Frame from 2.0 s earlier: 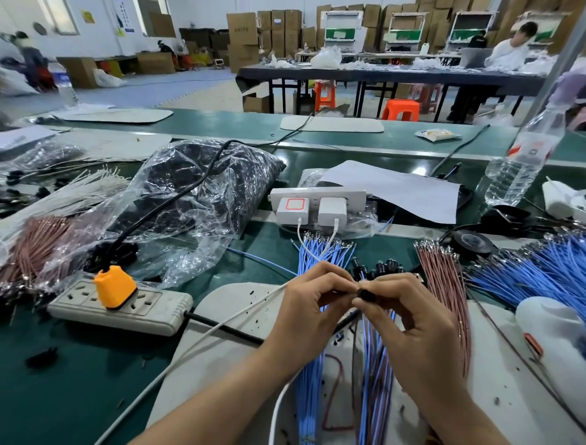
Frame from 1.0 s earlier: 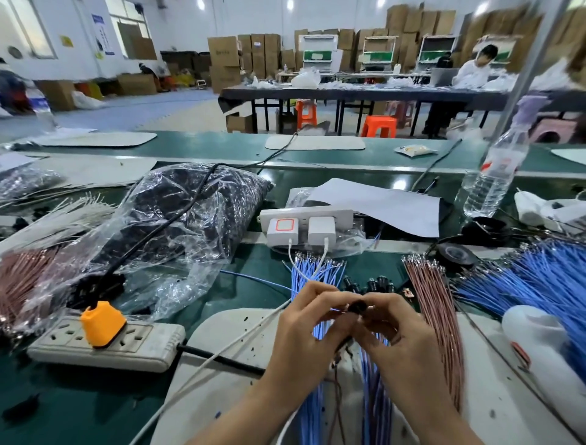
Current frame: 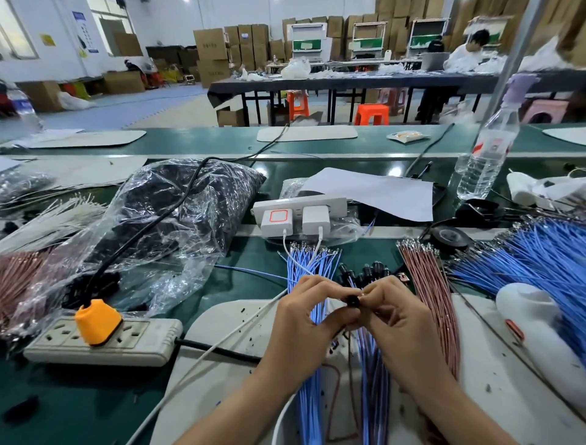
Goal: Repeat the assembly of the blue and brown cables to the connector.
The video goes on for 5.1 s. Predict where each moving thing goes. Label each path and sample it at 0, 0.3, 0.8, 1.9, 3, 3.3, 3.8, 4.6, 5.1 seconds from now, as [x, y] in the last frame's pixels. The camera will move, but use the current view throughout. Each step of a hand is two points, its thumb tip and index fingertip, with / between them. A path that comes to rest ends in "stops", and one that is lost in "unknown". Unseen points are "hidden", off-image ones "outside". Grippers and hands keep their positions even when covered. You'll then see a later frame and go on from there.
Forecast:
small black connector: [353, 301] [355, 301] [363, 305] [357, 305] [350, 298] [343, 293] [355, 300] [361, 318] [359, 307]
single blue wire: [266, 274] [263, 276] [263, 280] [277, 284] [276, 282] [272, 279] [258, 305] [259, 308] [266, 299]
single brown wire: [351, 381] [345, 380] [340, 384] [340, 389] [343, 388] [334, 381] hidden hidden hidden
left hand: [358, 309]/[359, 287] [355, 307]/[359, 286] [358, 304]/[364, 286] [358, 309]/[364, 288] [356, 302]/[359, 290] [344, 301]/[351, 282] [352, 303]/[354, 292] [352, 321]/[351, 320] [360, 314]/[369, 303]
right hand: [351, 309]/[361, 313] [349, 310]/[359, 308] [346, 311]/[347, 303] [346, 313]/[348, 306] [359, 295]/[356, 282] [368, 287]/[371, 286] [363, 296]/[357, 289] [366, 315]/[359, 317] [360, 297]/[358, 293]

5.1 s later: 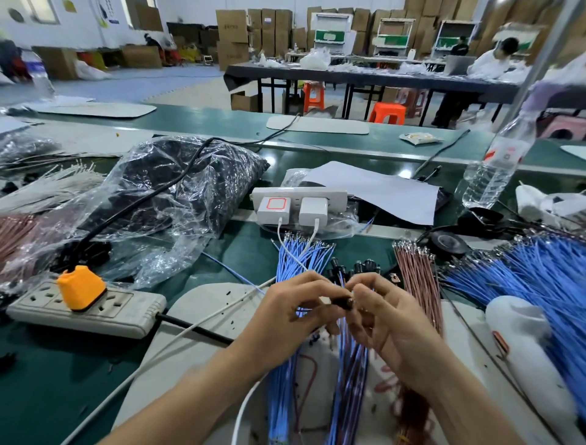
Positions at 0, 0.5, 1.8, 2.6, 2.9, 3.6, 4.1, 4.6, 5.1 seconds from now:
single blue wire: hidden hidden hidden hidden [255, 347] [306, 241] [296, 317] [332, 282] [424, 267]
left hand: [344, 309]/[354, 298] [339, 302]/[351, 286] [277, 352]/[265, 350] [288, 302]/[269, 305] [284, 311]/[274, 320] [309, 243]/[308, 247] [210, 221]/[208, 227] [154, 237]/[154, 232] [336, 306]/[339, 288]
right hand: [345, 291]/[343, 288] [346, 299]/[315, 307] [386, 271]/[392, 275] [370, 280]/[379, 248] [344, 291]/[332, 291] [289, 366]/[269, 370] [281, 351]/[282, 361] [318, 309]/[307, 317] [404, 262]/[395, 266]

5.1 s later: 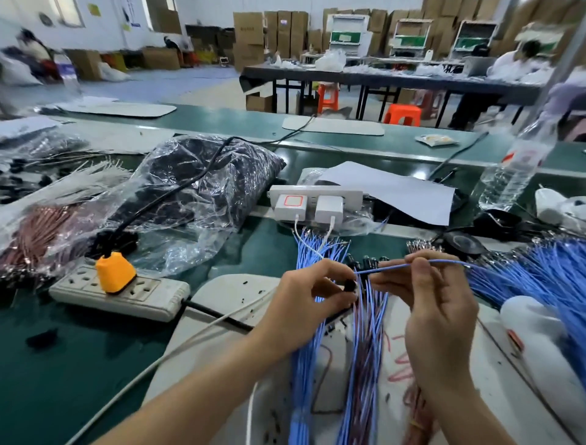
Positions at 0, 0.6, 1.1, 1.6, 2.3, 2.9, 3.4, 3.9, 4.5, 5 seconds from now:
small black connector: [349, 285] [342, 286] [343, 288] [348, 291] [384, 270] [386, 272] [355, 284] [354, 288] stops
single blue wire: [440, 261] [434, 284] [445, 299] [447, 314] [451, 289] [300, 249] [273, 241] stops
left hand: [351, 299]/[356, 280] [347, 291]/[347, 276] [347, 292]/[346, 276] [356, 294]/[355, 273] [309, 273]/[329, 274] [327, 258]/[331, 235] [352, 287]/[357, 270] [342, 285]/[347, 277] [347, 293]/[347, 282] [346, 291]/[348, 282]
right hand: [420, 256]/[412, 260] [402, 273]/[390, 275] [398, 275]/[381, 278] [367, 275]/[357, 281] [395, 264]/[388, 263] [375, 267]/[383, 264] [346, 289]/[351, 276] [345, 288]/[351, 279] [342, 291]/[350, 283] [341, 291]/[348, 283]

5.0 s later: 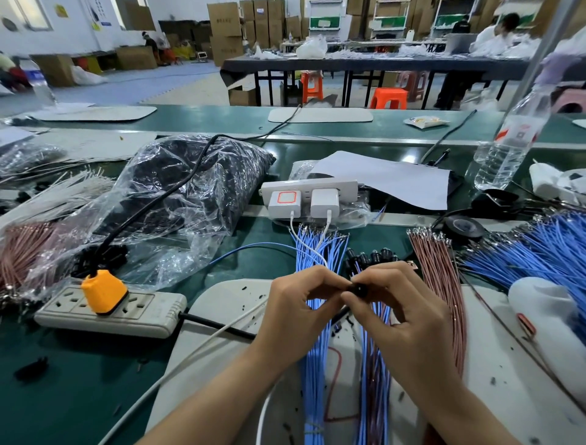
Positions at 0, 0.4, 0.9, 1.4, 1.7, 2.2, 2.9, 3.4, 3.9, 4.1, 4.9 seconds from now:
small black connector: [358, 290] [358, 294] [353, 288] [347, 287] [347, 286] [346, 281] [309, 252] [336, 274] [337, 283] [338, 285] [346, 293]
single blue wire: [270, 243] [273, 244] [270, 240] [269, 240] [270, 240] [268, 241] [258, 233] [265, 235] [266, 231] [267, 231] [262, 246]
single brown wire: hidden hidden hidden hidden hidden [385, 299] [388, 297] [406, 278] [416, 259] stops
left hand: [350, 289]/[352, 281] [350, 293]/[351, 287] [354, 298]/[354, 280] [355, 298]/[357, 279] [354, 294]/[356, 278] [352, 289]/[352, 274] [319, 260]/[320, 248] [341, 283]/[344, 267] [340, 291]/[350, 275] [340, 292]/[350, 276] [356, 299]/[356, 279]
right hand: [346, 291]/[353, 282] [347, 294]/[351, 284] [342, 291]/[357, 286] [419, 281]/[434, 290] [430, 278]/[435, 291] [349, 295]/[356, 295] [373, 287]/[374, 294] [434, 251]/[423, 245] [437, 245]/[413, 243] [425, 249]/[405, 249] [379, 279]/[365, 275]

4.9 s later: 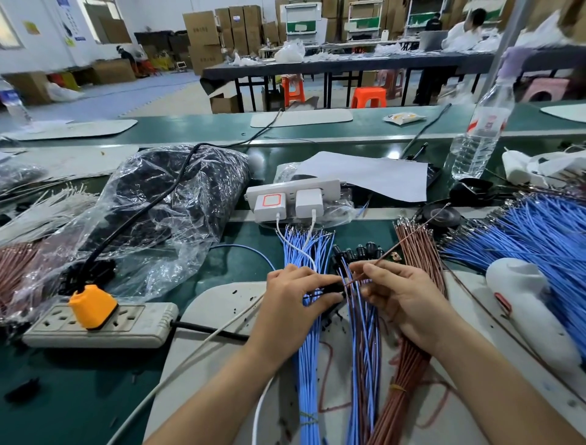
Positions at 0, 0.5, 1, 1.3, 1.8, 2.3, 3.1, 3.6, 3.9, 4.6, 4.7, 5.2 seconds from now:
small black connector: [333, 288] [339, 286] [339, 281] [330, 270] [328, 268] [332, 273] [340, 283] [344, 286] [343, 284] [344, 287] stops
single blue wire: [249, 249] [245, 262] [245, 260] [242, 265] [237, 276] [265, 258] [248, 292] stops
single brown wire: [396, 246] [406, 243] [414, 237] [415, 249] [351, 192] [351, 248] [352, 346] [353, 346] hidden hidden hidden hidden
left hand: [343, 293]/[342, 274] [339, 293]/[342, 271] [339, 289]/[339, 268] [334, 280]/[336, 254] [338, 284]/[325, 266] [257, 240]/[265, 227] [350, 291]/[352, 266] [350, 290]/[352, 270] [346, 288]/[351, 268] [345, 292]/[354, 275] [343, 294]/[351, 277] [347, 292]/[357, 277]
right hand: [363, 272]/[350, 269] [381, 257]/[390, 229] [373, 262]/[365, 258] [340, 286]/[339, 250] [321, 298]/[322, 298] [351, 362]/[359, 354] [337, 297]/[339, 288] [339, 296]/[340, 289] [336, 291]/[335, 281] [333, 295]/[334, 290] [332, 298]/[335, 294] [344, 298]/[335, 288]

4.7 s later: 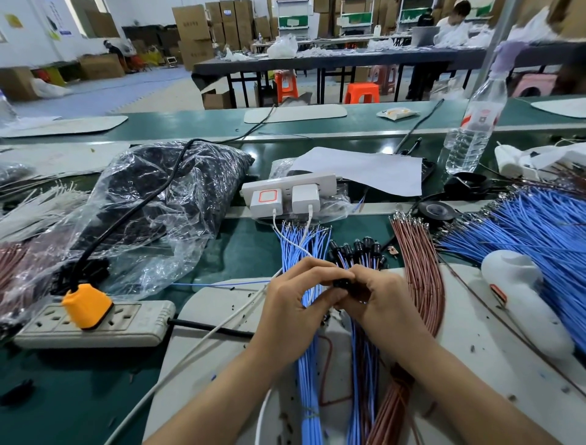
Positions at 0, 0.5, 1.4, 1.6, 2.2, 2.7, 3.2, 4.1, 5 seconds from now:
small black connector: [342, 283] [346, 283] [327, 262] [326, 262] [324, 263] [329, 268] [345, 279] [334, 270] [343, 276]
single blue wire: [243, 284] [246, 285] [236, 283] [225, 283] [223, 282] [245, 273] [248, 282] [248, 280] [247, 289]
single brown wire: hidden hidden [376, 358] [366, 349] [378, 359] [379, 354] hidden hidden [388, 370]
left hand: [342, 289]/[350, 272] [346, 287]/[356, 271] [326, 268]/[331, 251] [326, 267]/[330, 250] [326, 269]/[331, 255] [333, 272]/[338, 256] [350, 278]/[352, 262] [335, 274]/[342, 258] [346, 283]/[348, 267]
right hand: [331, 293]/[334, 289] [342, 293]/[334, 283] [338, 211]/[332, 207] [326, 210]/[323, 206] [332, 200]/[330, 192] [343, 275]/[336, 265] [333, 286]/[334, 281] [347, 276]/[334, 266] [356, 270]/[351, 262]

